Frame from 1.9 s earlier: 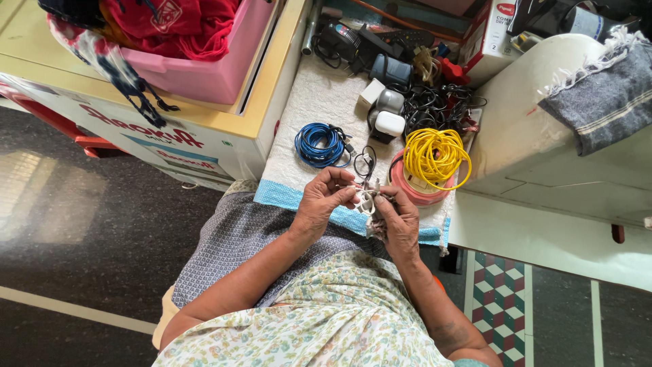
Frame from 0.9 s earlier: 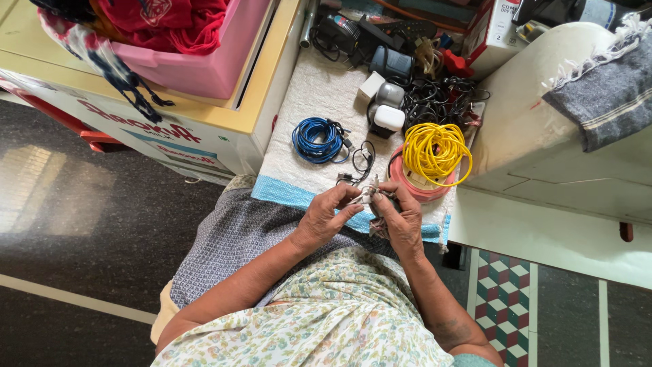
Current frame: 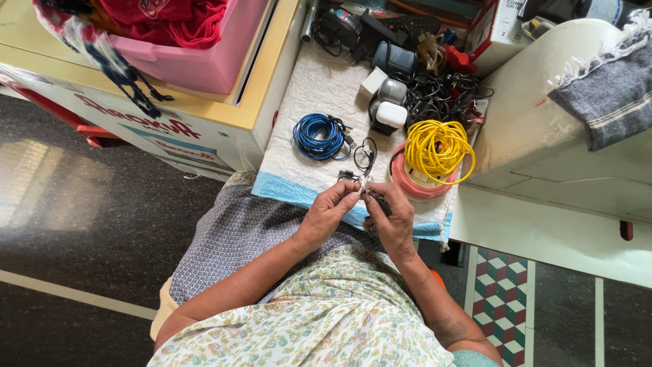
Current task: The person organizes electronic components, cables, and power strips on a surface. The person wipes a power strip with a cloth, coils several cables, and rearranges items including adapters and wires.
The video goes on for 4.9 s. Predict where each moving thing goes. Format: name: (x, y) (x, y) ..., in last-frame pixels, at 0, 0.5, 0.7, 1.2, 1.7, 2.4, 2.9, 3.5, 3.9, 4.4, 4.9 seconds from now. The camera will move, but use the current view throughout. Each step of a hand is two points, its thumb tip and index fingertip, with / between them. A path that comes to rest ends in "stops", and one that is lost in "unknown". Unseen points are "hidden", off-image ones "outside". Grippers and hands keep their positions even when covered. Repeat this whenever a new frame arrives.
small white cable: (363, 189) (355, 190) (353, 188) (351, 191) (359, 206) (348, 172) (357, 108) (368, 110) stops
thin black cable: (362, 160) (362, 160) (362, 160) (362, 160) (362, 160) (362, 160) (362, 160) (362, 160) (362, 160) (367, 154) (352, 180)
small grey wiping cloth: (377, 209) (391, 194) (357, 196) (354, 201) (380, 212) (369, 186) (369, 179) (367, 178) (359, 185) (385, 185) (367, 179)
left hand: (356, 195)/(363, 192) (346, 188)/(352, 189) (355, 197)/(359, 194) (355, 198)/(361, 188) (359, 214)/(367, 206) (349, 168)/(352, 159) (357, 99)/(359, 91) (368, 97)/(367, 79) (357, 140)/(361, 129) (358, 170)/(362, 163) (343, 187)/(345, 184)
right hand: (366, 196)/(368, 186) (389, 193)/(395, 182) (365, 204)/(363, 191) (368, 206)/(365, 196) (384, 210)/(376, 197) (373, 192)/(370, 179) (372, 192)/(371, 175) (373, 192)/(372, 173) (368, 197)/(362, 180) (385, 190)/(389, 178) (366, 190)/(367, 176)

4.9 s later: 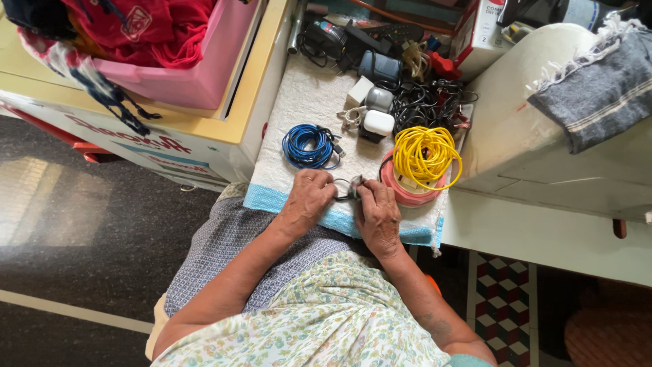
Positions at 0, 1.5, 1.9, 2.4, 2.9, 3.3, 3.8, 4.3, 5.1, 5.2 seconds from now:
thin black cable: (342, 190) (340, 205) (324, 188) (341, 104) (343, 88) (338, 94) stops
coiled blue cable: (309, 146) (309, 146) (309, 146) (309, 146) (309, 146) (309, 146) (314, 152) (329, 166) (328, 170) (330, 173)
small grey wiping cloth: (357, 189) (349, 200) (354, 193) (356, 190) (356, 189) (356, 191) (352, 195) (355, 192) (347, 174) (346, 182)
left hand: (334, 197)/(335, 194) (339, 194)/(344, 196) (320, 177)/(325, 181) (350, 110)/(344, 112) (350, 95)/(342, 92) (328, 123)/(323, 109) (308, 150)/(306, 146) (311, 159)/(321, 158) (323, 160)/(327, 157) (327, 167)/(328, 157)
right hand: (356, 199)/(357, 186) (360, 218)/(348, 210) (362, 204)/(358, 190) (364, 203)/(359, 189) (361, 205)/(359, 190) (362, 206)/(359, 190) (360, 210)/(355, 194) (364, 203)/(357, 189) (324, 188)/(312, 174) (327, 199)/(314, 189)

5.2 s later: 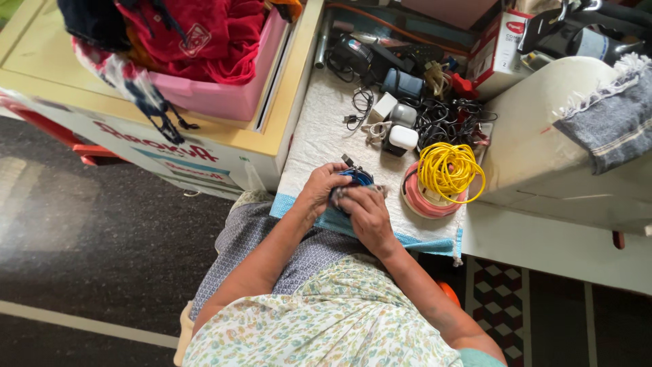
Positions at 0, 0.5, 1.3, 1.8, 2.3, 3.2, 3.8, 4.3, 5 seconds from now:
coiled blue cable: (351, 181) (346, 170) (347, 178) (347, 166) (344, 173) (345, 176) (342, 175) (335, 162) (343, 97)
small grey wiping cloth: (373, 192) (376, 189) (376, 162) (371, 166) (380, 161) (354, 185) (343, 180) (361, 177) (363, 183)
left hand: (350, 176)/(349, 167) (341, 159)/(339, 147) (345, 164)/(346, 156) (345, 164)/(346, 150) (355, 210)/(335, 158) (357, 205)/(319, 148) (354, 206)/(320, 150) (348, 181)/(326, 140) (359, 111)/(327, 81)
right hand: (353, 208)/(342, 199) (391, 214)/(376, 189) (387, 170)/(380, 154) (367, 177)/(373, 159) (388, 178)/(391, 151) (356, 192)/(354, 182) (349, 184)/(347, 173) (372, 182)/(370, 169) (375, 189)/(371, 171)

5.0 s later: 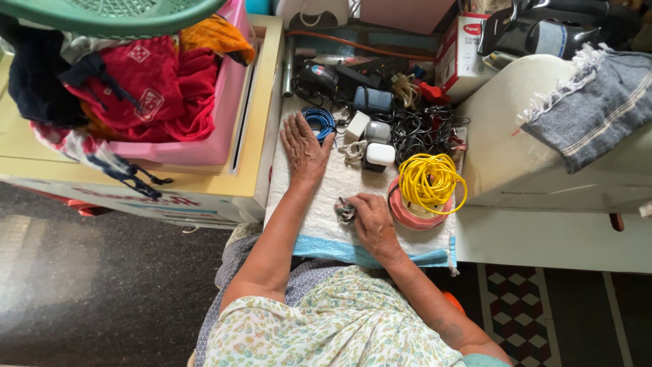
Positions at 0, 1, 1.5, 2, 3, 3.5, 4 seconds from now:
small grey wiping cloth: (345, 210) (346, 216) (367, 199) hidden hidden hidden hidden
rounded white adapter: (380, 154) (380, 154) (380, 154) (376, 158) (336, 185) (337, 179) (337, 179)
left hand: (334, 136)/(296, 112) (334, 158)/(299, 129) (328, 160)/(300, 131) (327, 160)/(301, 133) (319, 152)/(298, 130) stops
right hand: (358, 214)/(351, 197) (342, 221)/(350, 214) (364, 195)/(399, 159) (368, 177)/(389, 147) (334, 192)/(342, 180) (359, 124)/(360, 116) (352, 135)/(348, 118)

